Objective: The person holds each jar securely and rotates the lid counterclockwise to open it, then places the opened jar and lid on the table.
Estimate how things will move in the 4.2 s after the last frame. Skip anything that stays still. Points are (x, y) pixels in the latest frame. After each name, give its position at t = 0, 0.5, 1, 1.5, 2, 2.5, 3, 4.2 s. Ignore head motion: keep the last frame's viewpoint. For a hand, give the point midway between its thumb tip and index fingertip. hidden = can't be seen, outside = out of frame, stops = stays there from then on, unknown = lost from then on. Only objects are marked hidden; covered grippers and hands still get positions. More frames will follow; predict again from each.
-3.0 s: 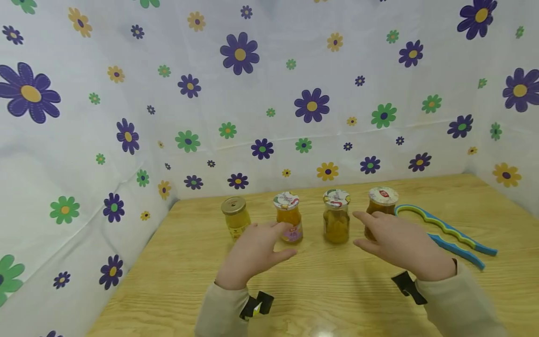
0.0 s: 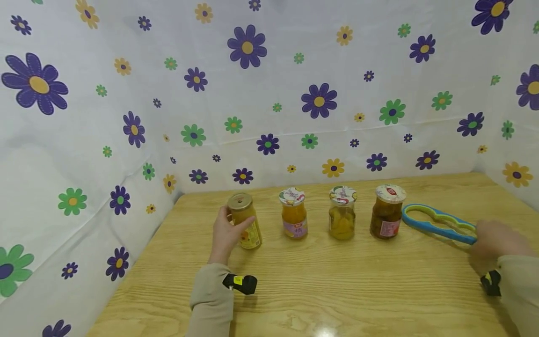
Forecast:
slim glass jar of yellow fruit: (247, 227) (249, 229) (255, 233) (262, 236) (280, 242) (295, 245) (313, 255) (325, 264)
gold metal jar lid: (240, 201) (243, 203) (249, 207) (257, 209) (275, 214) (291, 218) (310, 223) (323, 230)
blue and green jar opener: hidden hidden (451, 187) (412, 191) (377, 193) (344, 205) (328, 220) (324, 231)
left hand: (238, 208) (242, 208) (250, 211) (259, 214) (274, 218) (287, 222) (303, 229) (315, 233)

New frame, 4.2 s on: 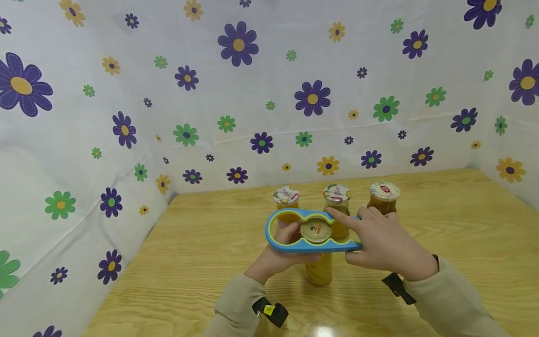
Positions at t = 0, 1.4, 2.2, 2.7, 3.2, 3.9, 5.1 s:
slim glass jar of yellow fruit: (318, 264) (316, 264) (303, 243) (304, 246) (305, 246) (306, 250) (313, 266)
gold metal jar lid: (316, 230) (314, 230) (305, 218) (307, 220) (307, 221) (309, 222) (314, 230)
blue and green jar opener: (316, 231) (313, 231) (303, 218) (305, 219) (305, 221) (307, 223) (311, 230)
left hand: (308, 232) (313, 239) (305, 223) (304, 227) (304, 228) (304, 230) (313, 242)
right hand: (325, 228) (322, 228) (326, 234) (329, 233) (329, 233) (332, 233) (338, 235)

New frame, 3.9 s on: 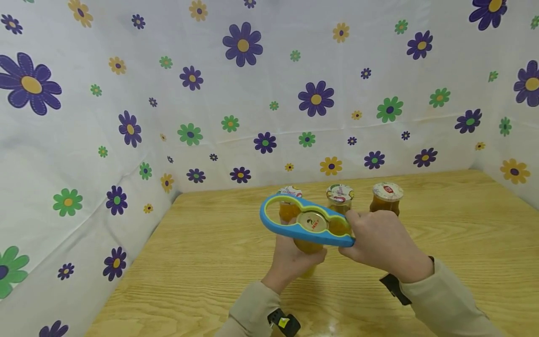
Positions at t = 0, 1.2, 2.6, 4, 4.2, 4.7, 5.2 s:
slim glass jar of yellow fruit: (309, 249) (316, 265) (316, 256) (271, 235) (266, 231) (256, 223) (253, 219)
gold metal jar lid: (312, 222) (317, 229) hidden hidden hidden (316, 220) (289, 259)
blue and green jar opener: (310, 222) (315, 229) (319, 216) (320, 212) (320, 212) (316, 211) (290, 253)
left hand: (308, 229) (316, 241) (315, 239) (266, 219) (259, 214) (245, 210) (242, 210)
right hand: (335, 233) (341, 235) (339, 236) (339, 233) (338, 233) (331, 236) (307, 264)

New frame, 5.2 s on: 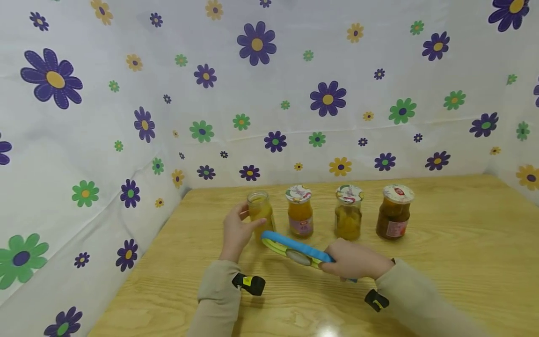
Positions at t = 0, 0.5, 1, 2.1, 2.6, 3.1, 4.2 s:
gold metal jar lid: (298, 256) (277, 261) (270, 259) (262, 263) (267, 266) stops
blue and green jar opener: (299, 251) (284, 261) (276, 262) (270, 269) (269, 270) (279, 270) (349, 198)
right hand: (315, 263) (291, 265) (282, 266) (274, 269) (271, 270) (281, 265) (352, 219)

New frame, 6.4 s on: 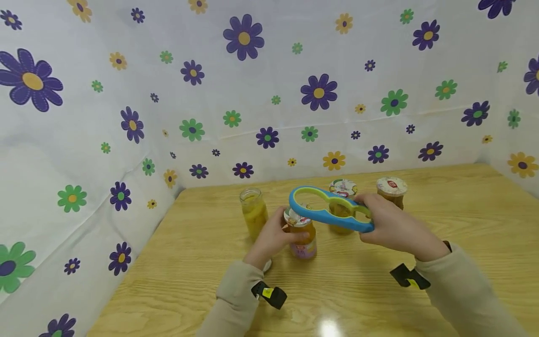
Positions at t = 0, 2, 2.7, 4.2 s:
blue and green jar opener: (333, 209) (309, 222) (313, 222) (323, 230)
jar of orange fruit with purple label: (302, 240) (292, 243) (297, 246) (302, 260)
white patterned jar lid: (296, 217) (289, 214) (292, 214) (300, 228)
left hand: (293, 216) (290, 213) (295, 216) (302, 232)
right hand: (343, 214) (327, 235) (335, 232) (342, 230)

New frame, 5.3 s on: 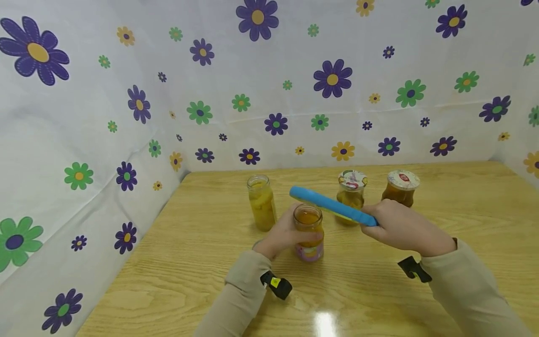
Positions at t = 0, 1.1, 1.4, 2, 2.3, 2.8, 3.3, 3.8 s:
blue and green jar opener: (334, 207) (336, 209) (337, 210) (352, 228) (342, 235) (336, 246) (334, 247) (331, 251)
jar of orange fruit with purple label: (309, 236) (309, 235) (309, 225) (309, 206) stops
white patterned jar lid: hidden hidden hidden hidden (320, 234) (312, 243) stops
left hand: (306, 218) (299, 223) (297, 213) (297, 198) stops
right hand: (352, 224) (354, 225) (354, 224) (364, 236) (356, 242) (346, 250) (342, 250) (338, 249)

